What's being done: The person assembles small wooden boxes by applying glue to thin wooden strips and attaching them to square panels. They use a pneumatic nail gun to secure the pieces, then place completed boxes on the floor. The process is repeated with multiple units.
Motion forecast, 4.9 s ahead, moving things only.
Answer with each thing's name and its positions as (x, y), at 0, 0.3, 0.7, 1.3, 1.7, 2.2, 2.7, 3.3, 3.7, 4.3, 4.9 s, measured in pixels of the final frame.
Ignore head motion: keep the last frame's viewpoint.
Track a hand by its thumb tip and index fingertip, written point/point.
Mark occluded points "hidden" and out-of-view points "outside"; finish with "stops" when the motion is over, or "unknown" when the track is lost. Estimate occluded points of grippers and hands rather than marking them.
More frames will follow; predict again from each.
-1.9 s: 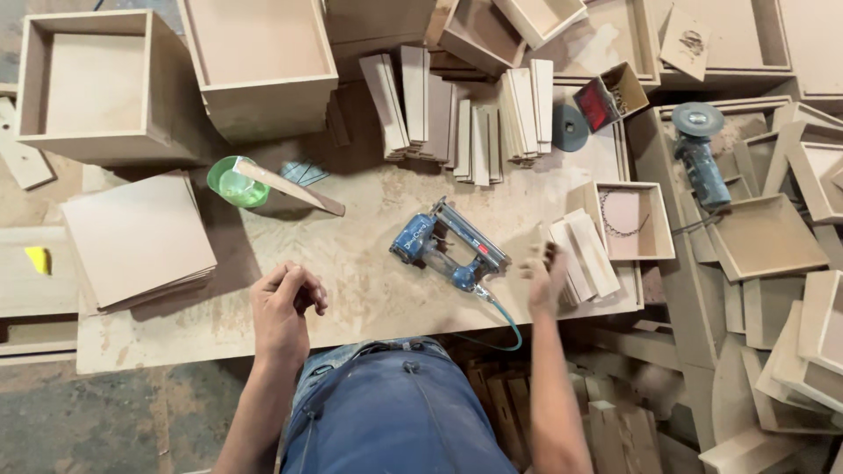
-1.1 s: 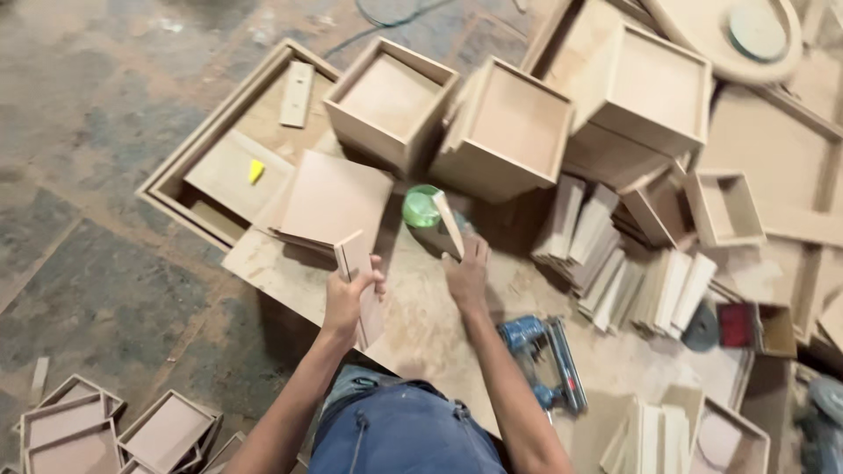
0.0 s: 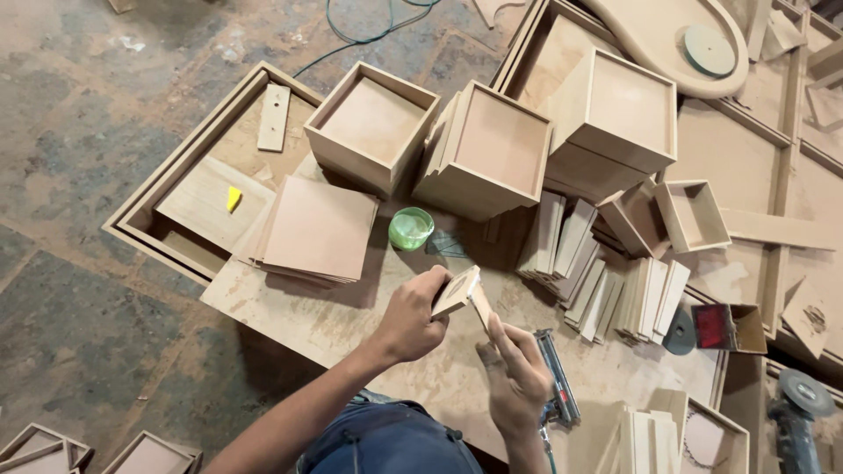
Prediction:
wooden glue spreader stick: (485, 313) (491, 322) (498, 317) (513, 301) (485, 304) (472, 232) (460, 227) (467, 283) (470, 327) (460, 333) (451, 333)
grooved wooden strip: (453, 294) (452, 295) (453, 300) (451, 299) (400, 267) (344, 311) (317, 340) (334, 305) (370, 286) (385, 286) (386, 287)
left hand: (440, 305)/(451, 287) (441, 304)/(450, 283) (443, 306)/(451, 288) (436, 306)/(446, 289) (413, 261)/(410, 260) (309, 284)/(353, 282) (285, 330)/(316, 326) (303, 304)/(327, 300) (329, 282)/(368, 276) (344, 282)/(383, 271) (344, 286)/(381, 271)
right hand: (478, 348)/(493, 318) (496, 361)/(506, 335) (505, 349)/(511, 329) (519, 334)/(522, 318) (484, 332)/(492, 311) (482, 246)/(478, 233) (442, 234)/(442, 237) (472, 282)/(471, 283) (480, 329)/(475, 302) (467, 354)/(468, 324) (454, 366)/(456, 336)

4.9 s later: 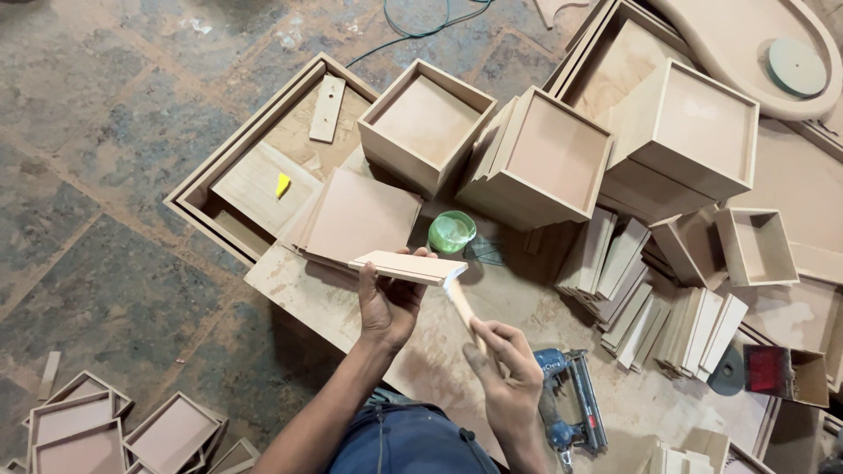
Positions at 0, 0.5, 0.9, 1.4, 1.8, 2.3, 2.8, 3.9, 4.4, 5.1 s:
wooden glue spreader stick: (469, 317) (466, 315) (488, 304) (497, 299) (527, 310) (528, 313) (536, 312) (537, 298) (472, 304) (487, 296)
grooved wooden strip: (408, 267) (409, 267) (409, 267) (414, 267) (456, 276) (464, 301) (468, 302) (448, 279) (385, 285) (403, 291)
left hand: (368, 261)/(405, 251) (370, 261)/(405, 252) (369, 262)/(404, 252) (374, 259)/(409, 249) (439, 309)/(457, 251) (447, 328)/(477, 273) (447, 330)/(477, 275) (435, 310)/(450, 258) (389, 301)/(396, 254) (408, 309)/(412, 261)
right hand: (468, 351)/(474, 322) (467, 355)/(472, 325) (480, 340)/(492, 313) (491, 330)/(507, 305) (527, 339)/(533, 314) (532, 345)/(536, 325) (543, 344)/(544, 325) (521, 327)/(525, 306) (453, 287)/(458, 271) (466, 292)/(465, 282)

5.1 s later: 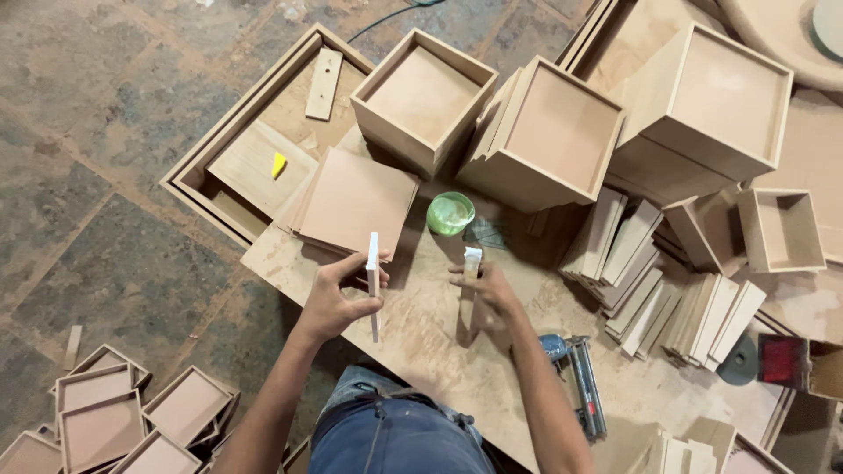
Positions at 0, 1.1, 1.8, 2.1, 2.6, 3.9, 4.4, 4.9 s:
wooden glue spreader stick: (469, 290) (483, 229) stops
grooved wooden strip: (374, 284) (436, 295) (444, 328) (444, 328) (444, 328) hidden (450, 307) (449, 302)
thin square wooden panel: (357, 201) (357, 201) (357, 201) (349, 199) (349, 208) (431, 296) (484, 283) (478, 274)
left hand: (380, 302)/(387, 253) (428, 296)/(434, 273) (303, 230)/(301, 225) (303, 217)/(300, 214) (303, 215)/(295, 214) (366, 285)/(366, 279) (407, 282)/(408, 275) (407, 285)/(408, 277)
right hand: (455, 282)/(454, 271) (443, 334)/(460, 300) (408, 256)/(414, 250) (394, 240)/(398, 238) (389, 242)/(395, 239) (450, 330)/(458, 321) (486, 337)/(493, 333) (484, 336)/(490, 331)

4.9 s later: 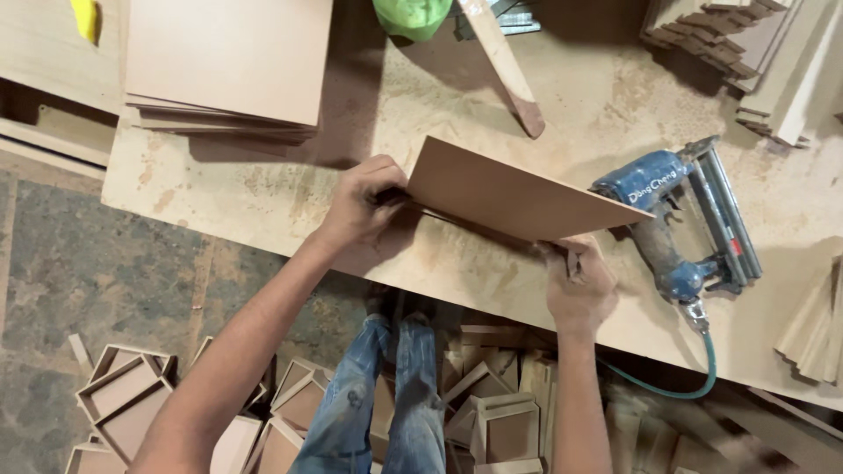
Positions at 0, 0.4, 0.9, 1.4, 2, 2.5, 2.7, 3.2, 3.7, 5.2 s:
grooved wooden strip: (474, 228) (474, 240) (470, 232) hidden hidden (476, 198) (482, 196) (505, 216) (505, 216) hidden
thin square wooden panel: (511, 198) (501, 211) (493, 208) (495, 204) (490, 207) (495, 224) (497, 230) (489, 295) stops
left hand: (405, 200)/(403, 188) (412, 202)/(410, 192) (413, 193)/(411, 184) (410, 188)/(411, 179) (412, 194)/(408, 182) (408, 189)/(409, 181) (415, 190)/(416, 180) (385, 209)/(376, 210) (421, 299)/(414, 312) (380, 172)/(330, 152)
right hand: (552, 249)/(561, 240) (553, 254)/(565, 247) (555, 254)/(563, 244) (551, 251)/(563, 236) (546, 245)/(560, 231) (564, 260)/(568, 237) (552, 253)/(565, 237) (575, 342)/(583, 336) (745, 147)/(794, 148) (507, 77)/(533, 25)

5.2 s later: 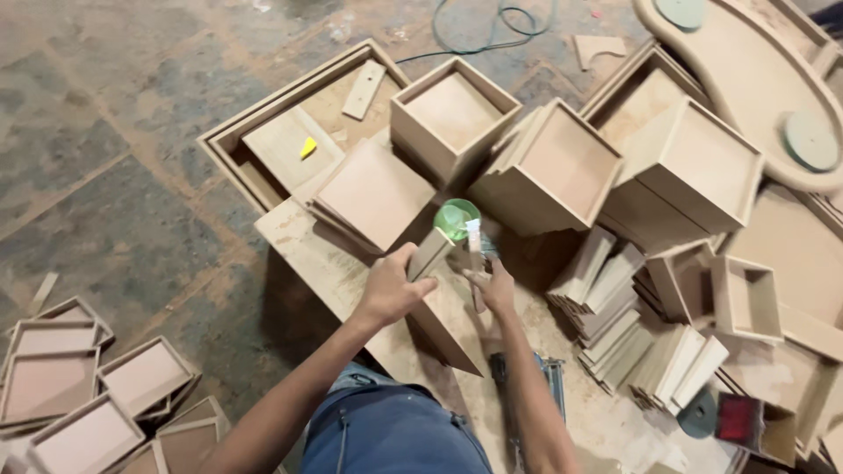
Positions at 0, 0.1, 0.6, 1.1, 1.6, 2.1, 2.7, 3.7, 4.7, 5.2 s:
wooden glue spreader stick: (477, 263) (481, 260) (506, 322) (516, 323) (515, 318) (512, 342) (524, 358) (518, 331) (486, 346) (487, 229)
grooved wooden strip: (428, 255) (433, 259) (461, 294) (465, 303) (464, 310) (465, 307) (426, 253) (455, 276) (439, 268) (348, 250)
left hand: (438, 276)/(422, 263) (436, 282)/(424, 267) (453, 308)/(462, 289) (455, 319)/(460, 305) (456, 322)/(458, 310) (453, 320)/(462, 308) (414, 219)/(436, 236) (441, 256)/(450, 258) (426, 249)/(437, 251) (336, 235)/(356, 241)
right hand: (469, 272)/(486, 257) (474, 270)/(484, 258) (503, 352)/(512, 316) (513, 357)/(526, 327) (519, 352)/(531, 326) (516, 371)/(521, 341) (532, 370)/(528, 336) (511, 362)/(520, 335) (494, 371)/(502, 341) (480, 239)/(493, 228)

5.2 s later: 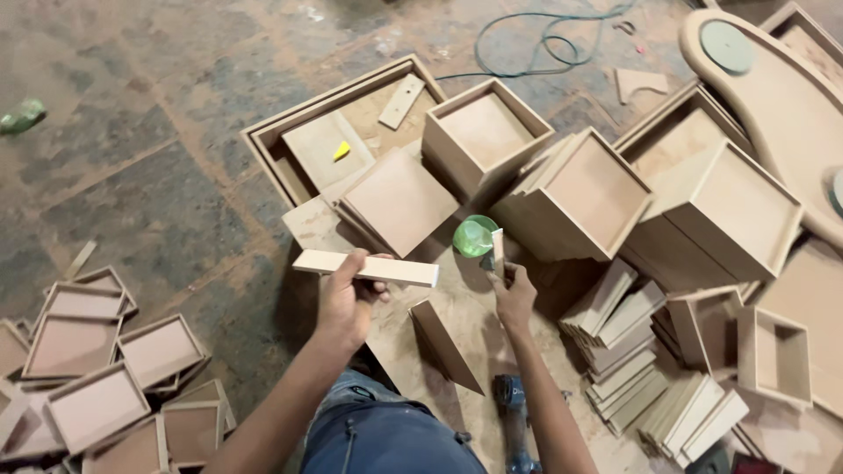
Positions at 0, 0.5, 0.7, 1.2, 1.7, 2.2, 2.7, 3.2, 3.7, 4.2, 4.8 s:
wooden glue spreader stick: (499, 263) (473, 264) (486, 254) stops
thin square wooden panel: (444, 346) (444, 346) (444, 346) (444, 346) (444, 346) (444, 346) (449, 383) (469, 344) (471, 350) stops
grooved wooden strip: (366, 269) (305, 286) (295, 296) (431, 289) (487, 338) (492, 352) (487, 335) (471, 324) (475, 323) (471, 321) (476, 326)
left hand: (356, 253)/(374, 261) (301, 277)/(304, 275) (303, 286)/(301, 285) (435, 289)/(430, 275) (495, 324)/(515, 322) (502, 343)/(498, 331) (479, 368)/(507, 368) (461, 338)/(486, 327) (464, 335)/(490, 327) (461, 333)/(481, 329) (473, 341)/(495, 333)
right hand: (492, 272)/(505, 263) (462, 270)/(485, 259) (466, 284)/(482, 266) (428, 319)/(435, 297) (485, 364)/(482, 348) (483, 392)/(509, 379) (492, 381)/(489, 369) (510, 392)/(521, 371) (470, 368)/(477, 358) stops

